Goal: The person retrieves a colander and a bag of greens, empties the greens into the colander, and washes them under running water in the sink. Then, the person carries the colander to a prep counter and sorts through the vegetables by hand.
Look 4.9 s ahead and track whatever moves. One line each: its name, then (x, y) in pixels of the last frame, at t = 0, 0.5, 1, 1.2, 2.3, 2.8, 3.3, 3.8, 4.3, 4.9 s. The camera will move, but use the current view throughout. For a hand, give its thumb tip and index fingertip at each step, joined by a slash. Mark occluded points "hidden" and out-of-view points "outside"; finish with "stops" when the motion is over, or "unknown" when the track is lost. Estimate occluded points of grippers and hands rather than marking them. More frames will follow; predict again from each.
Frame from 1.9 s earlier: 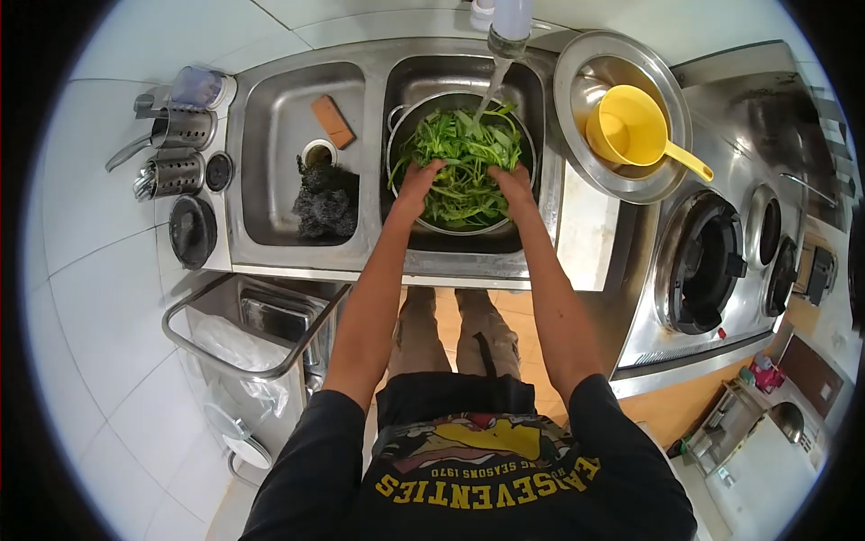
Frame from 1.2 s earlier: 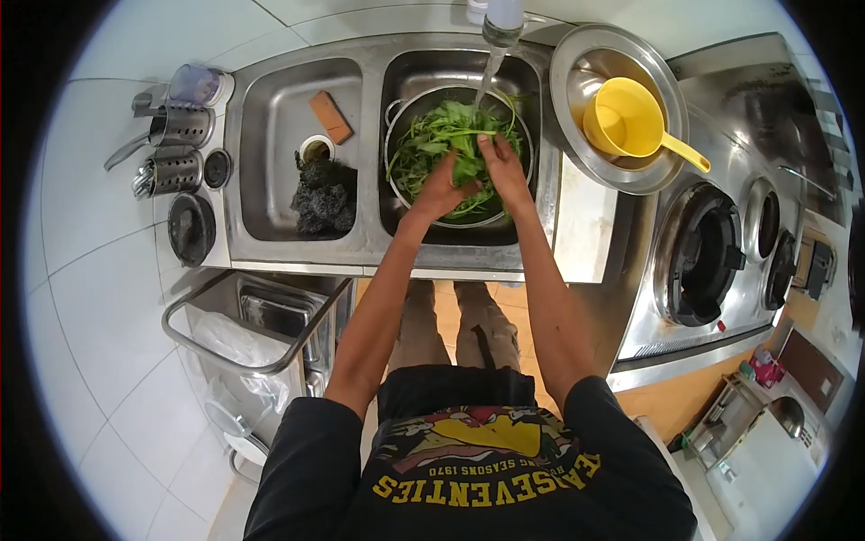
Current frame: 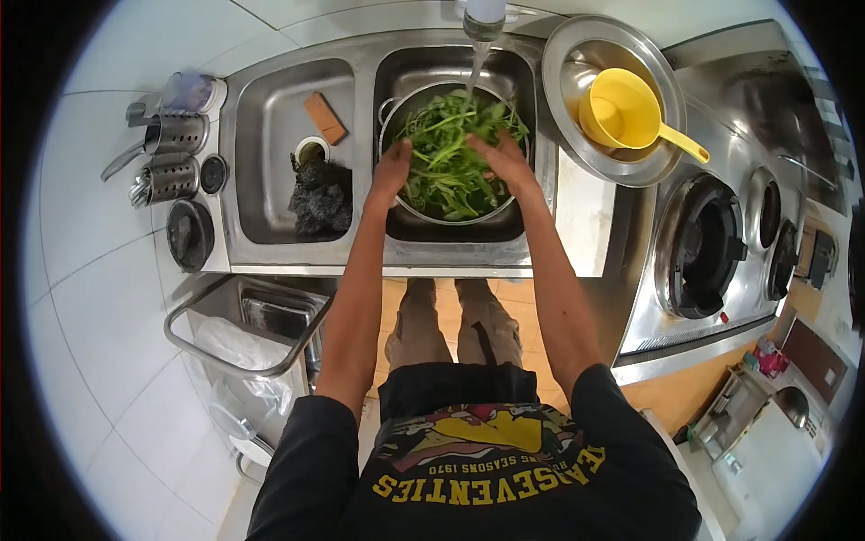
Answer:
left hand: (417, 140)/(409, 140) (440, 173)/(415, 153) (425, 166)/(420, 163) (420, 159)/(402, 147) (434, 166)/(426, 154) (449, 163)/(428, 148) (422, 161)/(412, 158) (426, 153)/(400, 135) (433, 148)/(429, 131) (454, 146)/(461, 125)
right hand: (468, 143)/(481, 133) (471, 152)/(511, 150) (477, 139)/(487, 135) (463, 138)/(481, 116) (464, 162)/(491, 145) (470, 164)/(488, 163) (488, 154)/(508, 139) (481, 138)/(478, 126) (497, 133)/(495, 127) (485, 107)/(478, 96)

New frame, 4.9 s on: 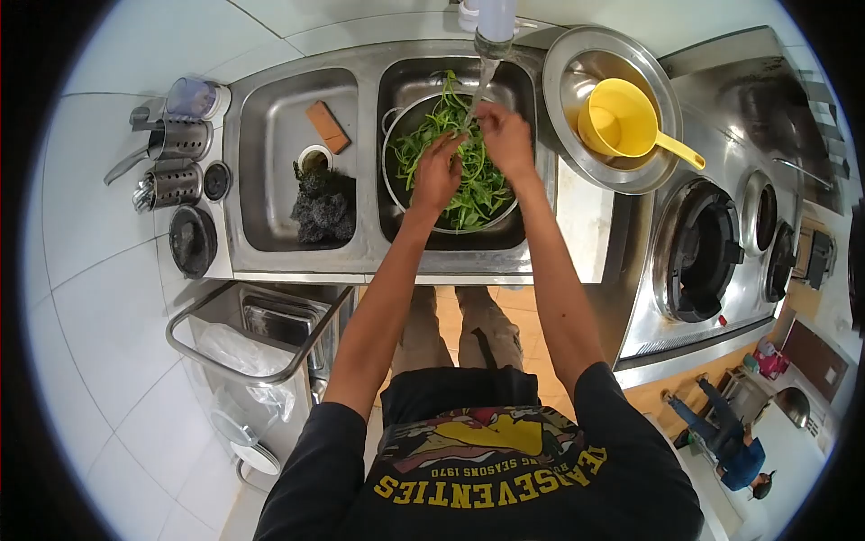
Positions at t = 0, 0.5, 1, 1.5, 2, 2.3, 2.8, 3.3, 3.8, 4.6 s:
white faucet handle: hidden hidden (520, 28) (526, 31) hidden hidden hidden (535, 13) (501, 23) (501, 23)
left hand: (456, 156)/(464, 135) (448, 129)/(451, 111) (450, 126)/(453, 115) (457, 154)/(450, 142) (445, 108)/(447, 101) (445, 111)/(441, 112) (466, 164)/(455, 166) (455, 173)/(458, 156) (417, 204)/(409, 183) (406, 204)/(390, 198)
right hand: (488, 118)/(481, 107) (527, 41)/(530, 19) (530, 43)/(532, 20) (533, 50)/(536, 27) (482, 139)/(473, 129) (489, 145)/(477, 127) (529, 30)/(522, 25) (527, 1)/outside (493, 208)/(509, 199) (495, 215)/(493, 214)

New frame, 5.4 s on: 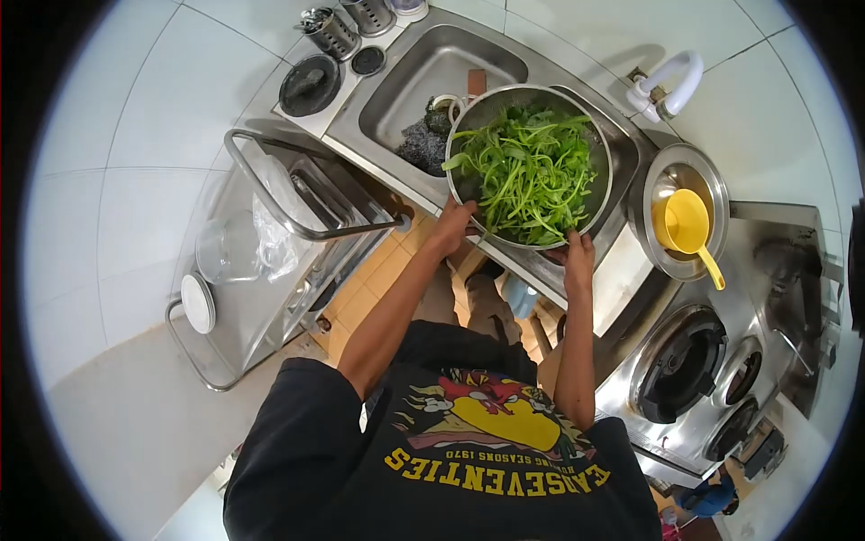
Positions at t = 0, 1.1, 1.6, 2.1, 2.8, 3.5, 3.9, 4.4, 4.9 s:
round metal mesh colander: (528, 168) (478, 155) (513, 150) (531, 151) (478, 168) (369, 221) (274, 288) (241, 323) (237, 352)
bunch of leafy greens: (528, 174) (474, 163) (511, 157) (531, 158) (476, 176) (362, 235) (265, 302) (234, 331) (231, 359)
left hand: (477, 205)/(474, 190) (420, 209)/(418, 191) (455, 215)/(457, 194) (472, 219)/(475, 207) (432, 236)/(439, 233) (325, 295)/(324, 268) (267, 355)/(263, 335) (255, 385)/(257, 372) (256, 407)/(255, 394)
right hand: (573, 230)/(567, 225) (521, 232)/(526, 217) (563, 228)/(568, 210) (588, 235)/(588, 219) (545, 237)/(550, 211) (451, 277)/(452, 245) (327, 316)/(327, 293) (277, 304)/(281, 289) (282, 272)/(278, 222)

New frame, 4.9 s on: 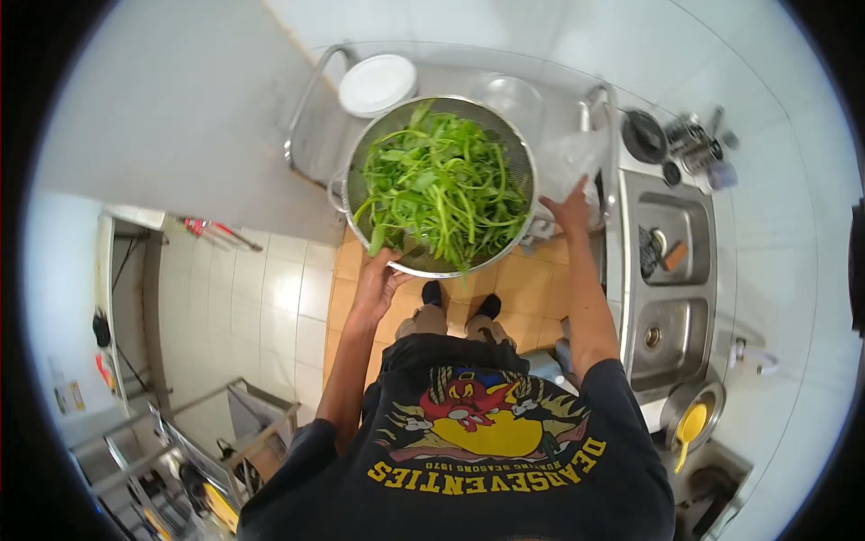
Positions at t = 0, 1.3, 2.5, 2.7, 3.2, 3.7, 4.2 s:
round metal mesh colander: (439, 187) (284, 330) (243, 455) (241, 466) (241, 493) (244, 502) (238, 492)
bunch of leafy greens: (438, 187) (285, 330) (244, 455) (242, 466) (242, 493) (244, 502) (239, 492)
clear plastic bag: (573, 169) (419, 309) (305, 414) (295, 424) (266, 450) (250, 453) (247, 448)
left hand: (393, 252)/(396, 238) (291, 394)/(295, 380) (269, 487)/(264, 479) (268, 496)/(265, 487) (268, 519)/(262, 511) (270, 527)/(265, 517) (262, 520)/(259, 511)
right hand: (542, 200)/(586, 178) (462, 302)/(460, 285) (321, 415)/(319, 413) (310, 428)/(308, 426) (273, 459)/(273, 454) (253, 460)/(250, 455) (248, 455)/(246, 450)

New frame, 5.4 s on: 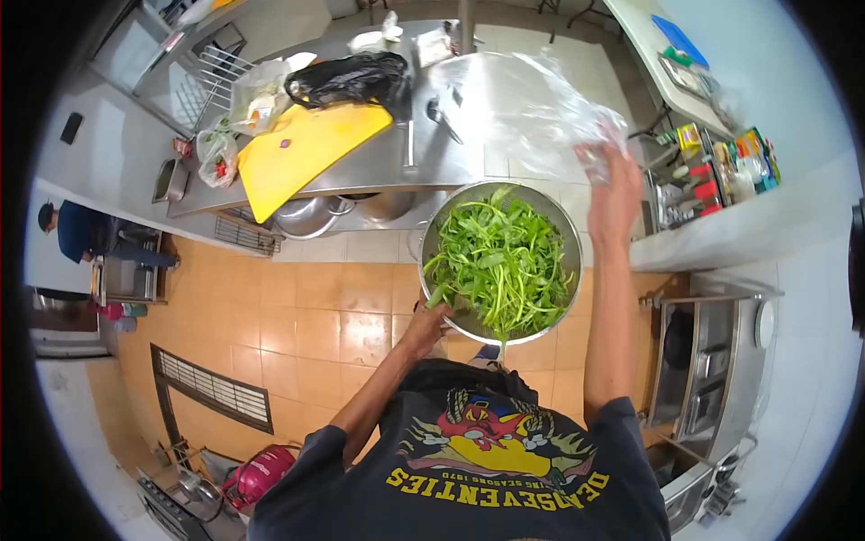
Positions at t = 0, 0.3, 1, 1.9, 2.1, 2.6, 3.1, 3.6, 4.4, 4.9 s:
round metal mesh colander: (500, 262) (467, 238) (505, 253) (663, 348) (679, 352) (702, 362) (690, 356) (678, 350) stops
bunch of leafy greens: (500, 264) (457, 243) (503, 255) (662, 350) (678, 354) (701, 363) (689, 358) (677, 351) stops
clear plastic bag: (541, 112) (367, 58) (375, 72) stops
left hand: (446, 305)/(443, 286) (413, 279)/(415, 262) (435, 260)/(448, 254) (629, 335)/(630, 335) (652, 337)/(656, 333) (684, 351)/(685, 349) (678, 353)/(675, 348) (665, 349)/(666, 342) (670, 353)/(669, 347) (671, 355)/(670, 347)
right hand: (611, 145)/(603, 126) (410, 45)/(416, 32) (561, 162)/(572, 153) (647, 417)/(645, 411) (657, 419)/(656, 414) (678, 416)/(678, 411) (686, 395)/(687, 394) (690, 382)/(690, 381) (683, 403)/(682, 407) (679, 415)/(679, 415)

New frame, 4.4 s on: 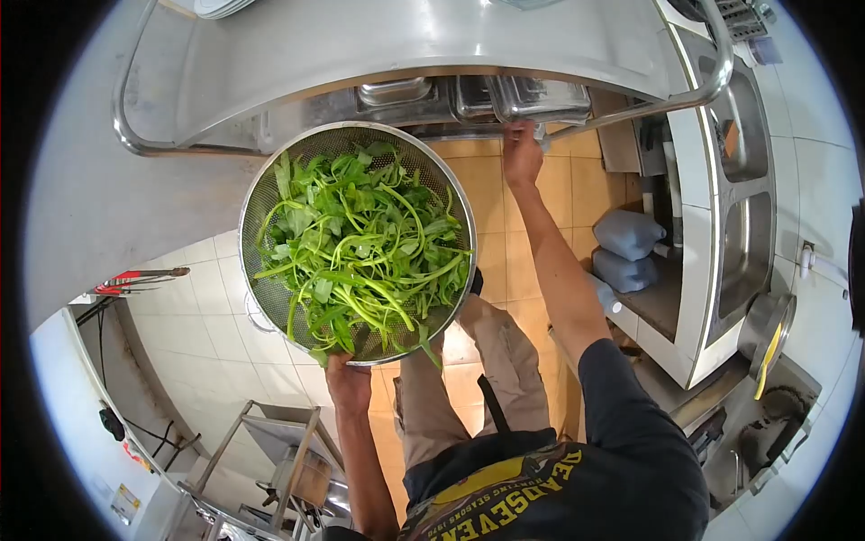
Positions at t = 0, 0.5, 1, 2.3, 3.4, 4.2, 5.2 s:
round metal mesh colander: (358, 243) (354, 244) (350, 248) (378, 335) outside outside outside
bunch of leafy greens: (361, 249) (358, 251) (354, 253) (384, 332) outside outside outside
rectangular steel tray: (543, 99) (552, 100) (577, 103) (564, 301) outside outside outside
left hand: (346, 354)/(341, 327) (348, 356)/(340, 328) (355, 355)/(344, 330) (397, 453)/(387, 415) outside outside outside
right hand: (510, 128)/(519, 129) (542, 113)/(541, 113) (562, 118)/(569, 121) (569, 325)/(559, 319) (358, 522)/(352, 531) outside outside

